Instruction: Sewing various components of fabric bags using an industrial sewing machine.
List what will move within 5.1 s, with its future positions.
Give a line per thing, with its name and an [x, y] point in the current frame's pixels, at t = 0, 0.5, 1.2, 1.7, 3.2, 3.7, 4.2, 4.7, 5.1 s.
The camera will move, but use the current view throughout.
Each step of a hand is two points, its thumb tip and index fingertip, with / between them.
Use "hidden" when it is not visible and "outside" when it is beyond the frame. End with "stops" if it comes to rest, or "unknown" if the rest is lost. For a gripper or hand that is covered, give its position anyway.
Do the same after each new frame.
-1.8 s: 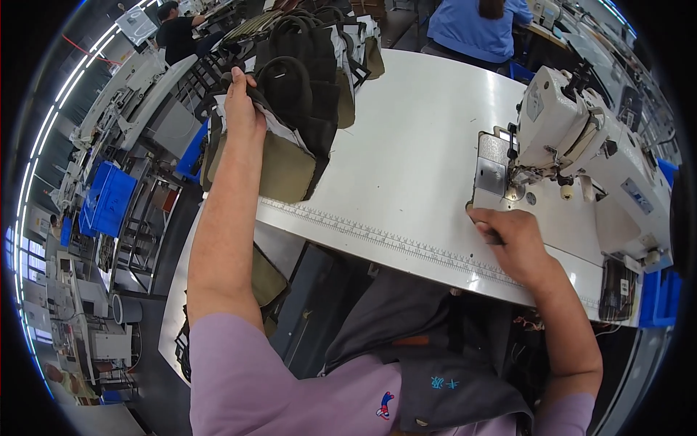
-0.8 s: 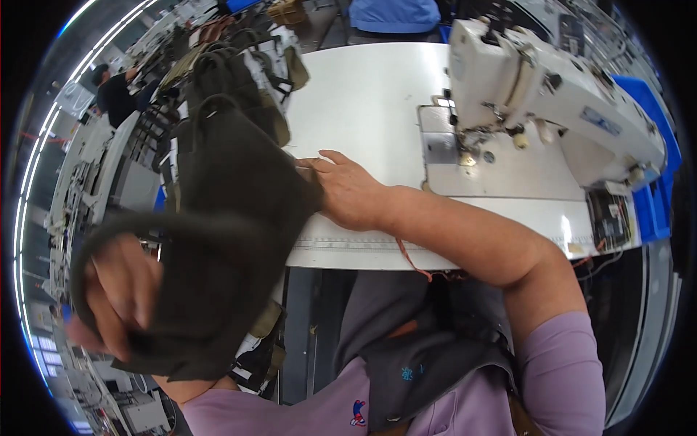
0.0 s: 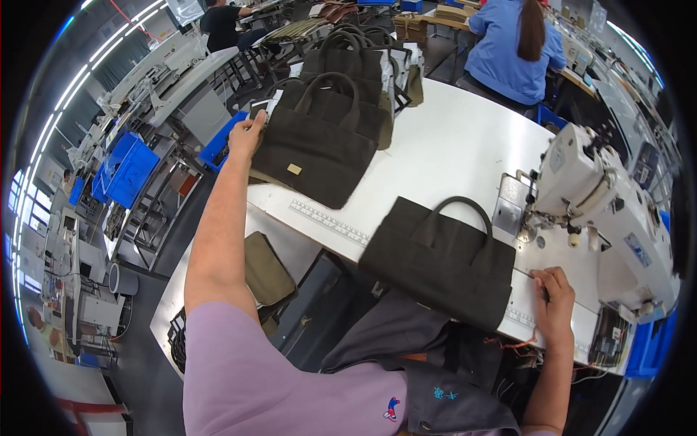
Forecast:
dark olive fabric bag with handles: [438, 262] [438, 262] [438, 262] [438, 262] [424, 252] [425, 253] [428, 251] [429, 251] [436, 250]
stack of dark olive fabric bags: [314, 147] [324, 156] [330, 180] [338, 164] [373, 158] stops
thread snips on orange cord: [543, 291] [550, 293] [548, 295] [535, 311] [511, 267] [516, 265] stops
left hand: [263, 112]/[254, 121] [249, 107]/[247, 130] [274, 88]/[269, 102] [391, 170]/[391, 128] [488, 263]/[486, 254] [489, 260]/[487, 253] [494, 253]/[489, 248] [495, 247]/[493, 241] [488, 268]/[505, 247]
right hand: [540, 282]/[537, 275] [546, 283]/[543, 276] [543, 289]/[542, 274] [523, 298]/[529, 276] [515, 271]/[517, 257] [513, 271]/[515, 265] [520, 268]/[521, 257] stops

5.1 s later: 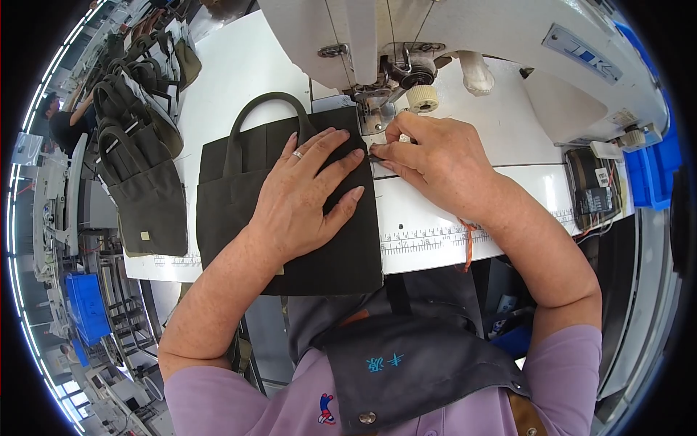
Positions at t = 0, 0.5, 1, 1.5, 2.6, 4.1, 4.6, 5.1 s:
dark olive fabric bag with handles: [288, 207] [288, 200] [291, 175] [292, 172] [290, 169] [291, 160] stops
thread snips on orange cord: [383, 159] [387, 152] [406, 140] [409, 139] [425, 138] [450, 103] [416, 118] [390, 129]
left hand: [352, 192]/[358, 153] [352, 181]/[356, 144] [355, 147]/[357, 113] [355, 142]/[355, 111] [355, 141]/[356, 111] [355, 132]/[348, 106] [337, 109]/[321, 97] [371, 165]/[351, 150]
right hand: [389, 164]/[390, 156] [391, 164]/[388, 147] [403, 147]/[403, 129] [403, 146]/[404, 127] [420, 144]/[409, 127] [416, 88]/[406, 105] [401, 121]/[413, 105] [393, 137]/[395, 125]

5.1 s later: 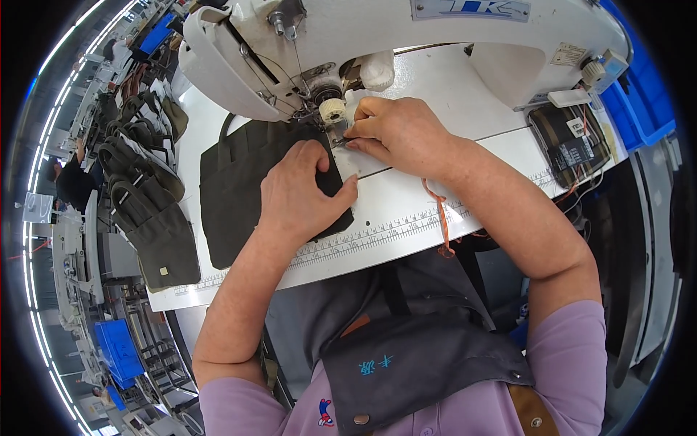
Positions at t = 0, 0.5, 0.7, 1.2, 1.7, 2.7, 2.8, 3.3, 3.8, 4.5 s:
dark olive fabric bag with handles: [272, 190] [274, 190] [272, 190] [273, 188] [271, 190] [269, 188] [269, 186] [261, 171] stops
thread snips on orange cord: [351, 141] [344, 148] [341, 147] [341, 149] [349, 156] [363, 171] [364, 168] [371, 162] [384, 176] [354, 184]
left hand: [339, 176]/[318, 167] [330, 169]/[316, 170] [320, 166]/[311, 167] [310, 161]/[310, 165] [320, 170]/[316, 167] [336, 193]/[328, 159] [335, 189]/[327, 155] [332, 172]/[323, 143] [332, 204]/[332, 193] [319, 193]/[322, 181]
right hand: [355, 147]/[355, 135] [345, 152]/[351, 141] [344, 152]/[351, 141] [342, 152]/[348, 143] [357, 148]/[358, 145] [366, 171]/[348, 153] [368, 168]/[345, 149] [369, 160]/[349, 138] [391, 174]/[361, 153] [357, 178]/[343, 172]

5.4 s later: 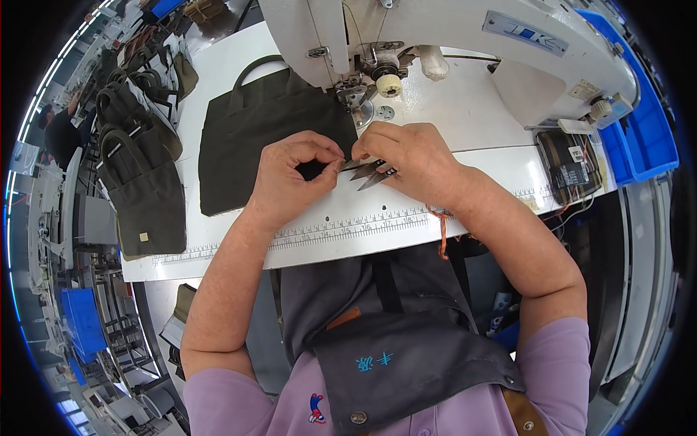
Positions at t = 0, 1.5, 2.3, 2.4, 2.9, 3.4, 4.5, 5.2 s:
dark olive fabric bag with handles: [274, 140] [274, 141] [275, 138] [273, 131] [262, 107] [257, 109] [250, 158] [248, 157]
thread snips on orange cord: [375, 173] [379, 183] [383, 187] [382, 178] [377, 152] [376, 154] [400, 138] [400, 138]
left hand: [332, 166]/[335, 163] [336, 172]/[345, 165] [317, 181]/[349, 166] [318, 172]/[348, 158] [317, 125]/[344, 114] [307, 123]/[339, 110] [317, 147]/[323, 115] [316, 143]/[323, 114]
right hand: [373, 173]/[361, 158] [374, 167]/[365, 155] [382, 187]/[371, 172] [383, 183]/[370, 167] [382, 161]/[363, 126] [377, 162]/[365, 127] [567, 189]/[574, 178] [561, 172]/[573, 156]

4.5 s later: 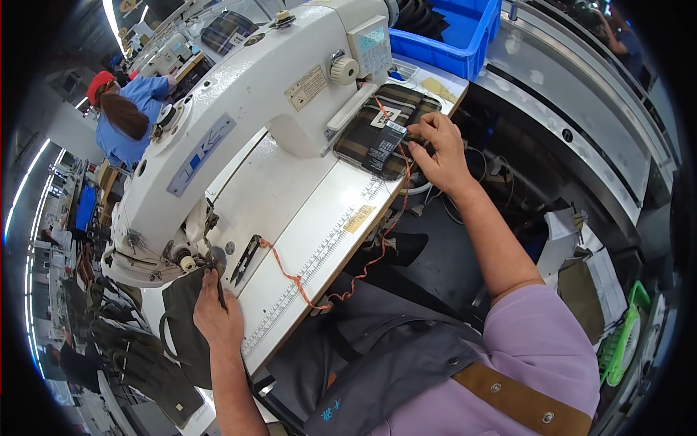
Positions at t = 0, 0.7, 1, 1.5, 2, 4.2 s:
dark olive fabric bag with handles: [198, 325] [197, 325] [197, 324] [207, 332] [237, 338] [224, 341]
thread snips on orange cord: [246, 259] [246, 259] [246, 259] [246, 259] [246, 267] [322, 337]
left hand: [224, 293]/[212, 271] [221, 292]/[212, 270] [221, 292]/[212, 270] [222, 285]/[217, 267] [238, 284]/[221, 263] [290, 350]/[259, 322]
right hand: [413, 147]/[411, 130] [389, 145]/[395, 115] [391, 136]/[408, 110] [375, 185]/[376, 172] [261, 259]/[245, 250] [314, 346]/[301, 336]

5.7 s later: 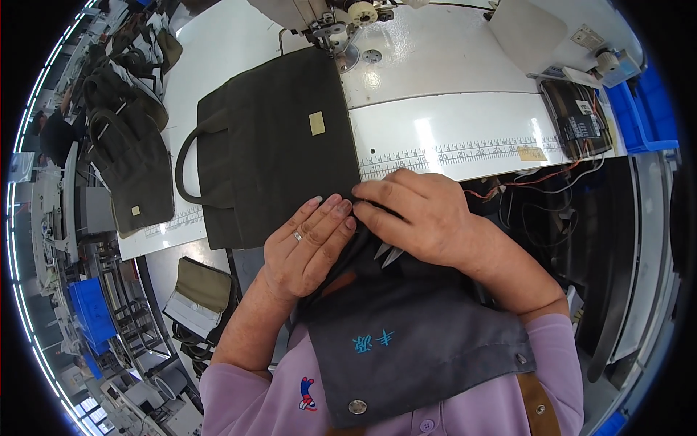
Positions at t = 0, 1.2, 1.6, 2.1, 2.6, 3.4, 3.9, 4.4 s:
dark olive fabric bag with handles: [278, 147] [271, 135] [267, 110] [261, 78] [263, 72] [254, 55] [252, 58] [239, 74]
thread snips on orange cord: [390, 252] [394, 243] [381, 187] [371, 119] [383, 113] [372, 97] stops
left hand: [339, 233]/[348, 215] [350, 174]/[357, 136] [342, 132]/[346, 98] [326, 90]/[330, 74] [326, 120]/[338, 106] [317, 80]/[331, 66] [317, 82]/[331, 66] [313, 88]/[329, 70]
right hand: [375, 215]/[364, 201] [384, 211]/[375, 203] [374, 170]/[372, 160] [361, 113]/[359, 107] [370, 111]/[360, 100] [367, 96]/[350, 70] stops

